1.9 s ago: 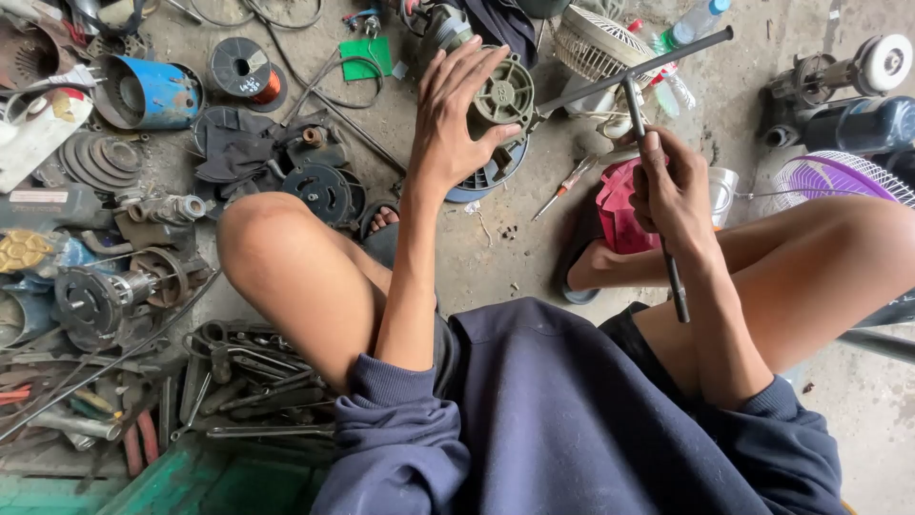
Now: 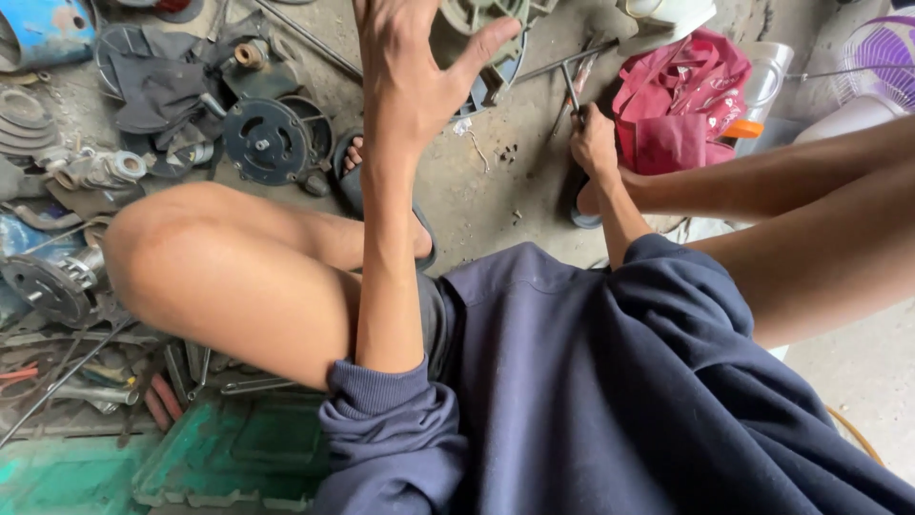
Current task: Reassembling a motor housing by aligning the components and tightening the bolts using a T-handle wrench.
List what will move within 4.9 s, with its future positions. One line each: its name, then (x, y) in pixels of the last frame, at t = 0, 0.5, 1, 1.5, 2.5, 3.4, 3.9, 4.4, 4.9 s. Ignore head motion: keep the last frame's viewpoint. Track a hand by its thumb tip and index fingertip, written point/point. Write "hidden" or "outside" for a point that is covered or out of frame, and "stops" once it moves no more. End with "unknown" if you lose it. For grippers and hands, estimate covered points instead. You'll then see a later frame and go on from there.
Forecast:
black T-handle wrench: (575, 100) (556, 117) stops
olive-green ribbed motor housing: (483, 20) outside outside outside outside outside stops
small metal bolt: hidden hidden (561, 96) outside hidden hidden hidden hidden hidden
left hand: (517, 24)/outside (520, 38)/outside (498, 64)/outside (496, 50)/outside (531, 50)/outside (524, 33)/outside stops
right hand: (578, 118)/(581, 118) (523, 142)/(525, 128) (562, 92)/(572, 88) outside outside outside outside outside outside

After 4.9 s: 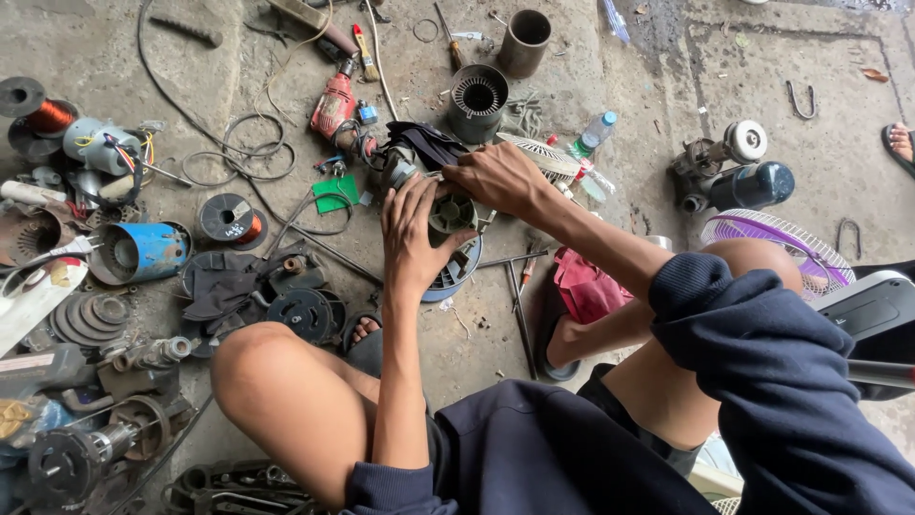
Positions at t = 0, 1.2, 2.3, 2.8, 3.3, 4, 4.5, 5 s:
right hand: (448, 183)/(457, 175) (453, 178)/(461, 176) (468, 172)/(459, 167) (459, 175)/(456, 166) (445, 177)/(452, 171) (446, 182)/(450, 168) (454, 172)/(456, 171) (452, 180)/(448, 175)

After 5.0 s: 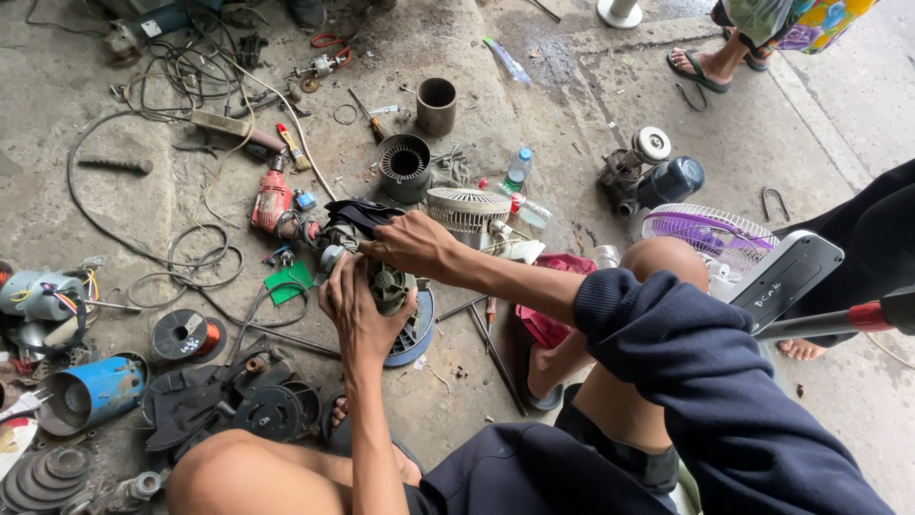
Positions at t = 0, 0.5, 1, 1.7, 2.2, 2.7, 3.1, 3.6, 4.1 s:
left hand: (416, 288)/(371, 258) (416, 290)/(373, 259) (415, 289)/(369, 256) (416, 288)/(372, 257) (413, 288)/(362, 258) (416, 295)/(364, 269) (420, 292)/(365, 263) (419, 294)/(358, 273) (413, 294)/(357, 265)
right hand: (380, 251)/(377, 247) (382, 249)/(372, 240) (381, 246)/(378, 245) (396, 251)/(371, 240) (382, 251)/(367, 234) (390, 252)/(366, 242) (386, 226)/(412, 224) (493, 379)/(504, 375) (476, 378)/(476, 372)

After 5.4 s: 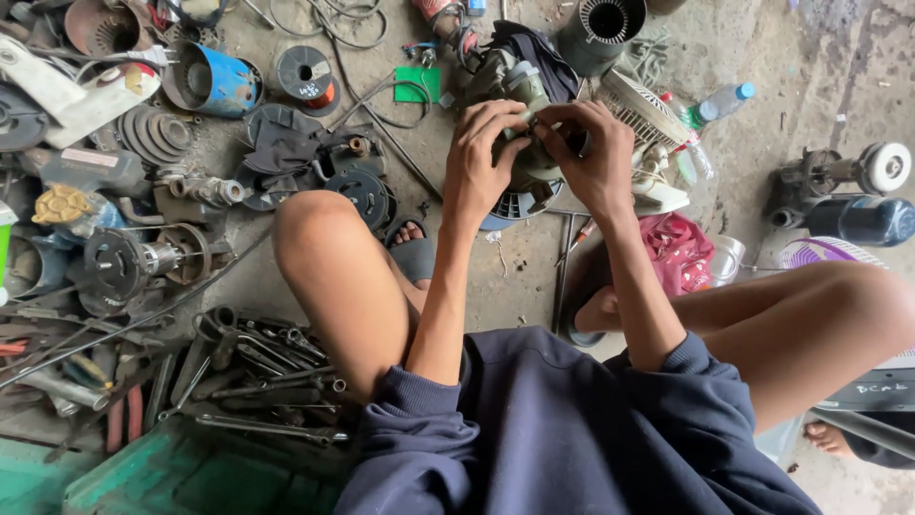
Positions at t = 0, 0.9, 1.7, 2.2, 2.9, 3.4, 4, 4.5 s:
left hand: (533, 139)/(526, 132) (516, 144)/(517, 122) (528, 142)/(522, 128) (522, 139)/(517, 124) (528, 139)/(521, 125) (521, 141)/(520, 122) (523, 135)/(523, 117) (515, 130)/(519, 120)
right hand: (535, 128)/(539, 119) (526, 134)/(530, 123) (537, 137)/(534, 135) (522, 120)/(531, 124) (536, 119)/(530, 117) (534, 130)/(521, 117) (536, 125)/(516, 102) (518, 120)/(524, 89)

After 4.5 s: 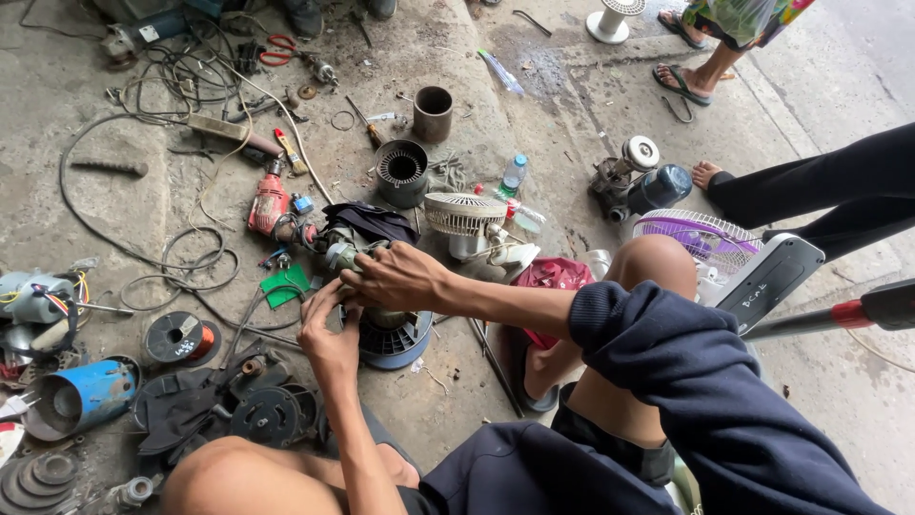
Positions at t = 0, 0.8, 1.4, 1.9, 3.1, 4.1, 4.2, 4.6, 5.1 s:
left hand: (361, 302)/(357, 296) (369, 305)/(356, 295) (368, 304)/(357, 296) (366, 305)/(355, 293) (358, 309)/(337, 287) (364, 306)/(337, 292) stops
right hand: (359, 294)/(349, 273) (367, 298)/(360, 291) (367, 297)/(373, 290) (373, 293)/(376, 292) (362, 297)/(357, 286) (375, 256)/(367, 239) (381, 260)/(365, 247) (375, 264)/(365, 248) (373, 264)/(369, 257)

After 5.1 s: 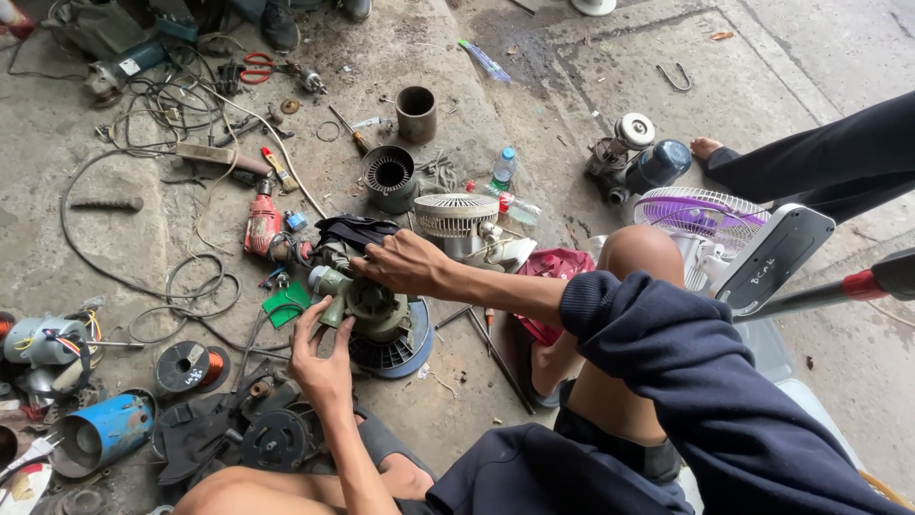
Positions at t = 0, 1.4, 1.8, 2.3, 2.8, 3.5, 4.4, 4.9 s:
olive-green ribbed motor housing: (370, 300) (378, 314) (376, 314) (377, 312) (367, 315) (364, 323) (363, 326) (360, 340)
left hand: (358, 317)/(329, 305) (362, 322)/(336, 302) (362, 327)/(335, 302) (352, 322)/(328, 300) (355, 334)/(330, 321) (405, 326)/(351, 312) (398, 338)/(340, 315) (401, 354)/(333, 325)
right hand: (366, 269)/(363, 262) (362, 313)/(349, 302) (358, 316)/(352, 311) (353, 315)/(341, 294) (388, 255)/(403, 253) (486, 373)/(488, 378) (462, 392)/(473, 386) (455, 394)/(466, 392)

